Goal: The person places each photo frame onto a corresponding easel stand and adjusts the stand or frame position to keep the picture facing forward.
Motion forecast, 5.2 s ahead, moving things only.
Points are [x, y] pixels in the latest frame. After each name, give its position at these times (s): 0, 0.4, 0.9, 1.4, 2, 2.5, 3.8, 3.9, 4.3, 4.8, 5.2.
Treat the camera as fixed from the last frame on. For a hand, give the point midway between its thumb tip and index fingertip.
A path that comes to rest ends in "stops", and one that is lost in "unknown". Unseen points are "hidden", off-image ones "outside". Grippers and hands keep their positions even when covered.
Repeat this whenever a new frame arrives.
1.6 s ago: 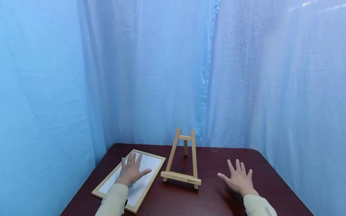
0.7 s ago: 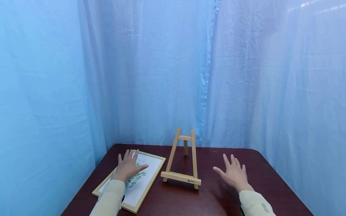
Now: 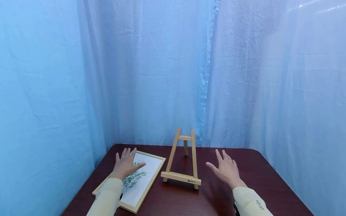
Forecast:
right hand: [214, 155] [211, 153] [206, 151] [200, 148] [192, 148] [186, 150] [171, 166] [170, 167] [162, 176] [158, 182] [154, 183]

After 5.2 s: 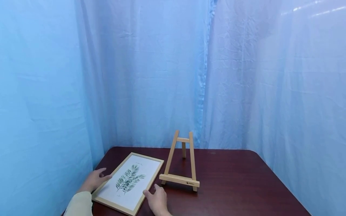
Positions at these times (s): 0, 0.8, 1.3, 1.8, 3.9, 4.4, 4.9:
wooden photo frame with leaf print: [129, 181] [129, 181] [129, 181] [129, 180] [129, 179] [128, 177] [129, 168]
left hand: [113, 171] [110, 175] [110, 178] [110, 180] [108, 185] unknown
right hand: [153, 186] [149, 191] [148, 191] [147, 193] [151, 190] [152, 185] [153, 177]

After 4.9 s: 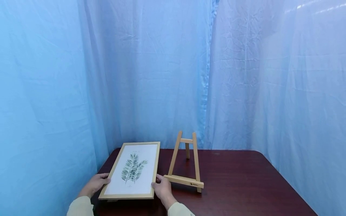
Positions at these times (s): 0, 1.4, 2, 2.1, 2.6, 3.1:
wooden photo frame with leaf print: [133, 169] [142, 145] [148, 140] [150, 140] [156, 136] [163, 134]
right hand: [157, 177] [168, 160] [174, 155] [175, 155] [182, 151] [189, 150]

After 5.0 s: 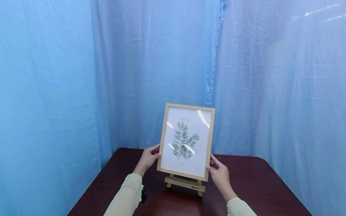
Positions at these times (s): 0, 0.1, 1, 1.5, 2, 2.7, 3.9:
wooden photo frame with leaf print: [187, 142] [186, 142] [189, 147] stops
left hand: [164, 148] [164, 148] [168, 152] [168, 155] stops
right hand: [211, 159] [211, 159] [213, 163] stops

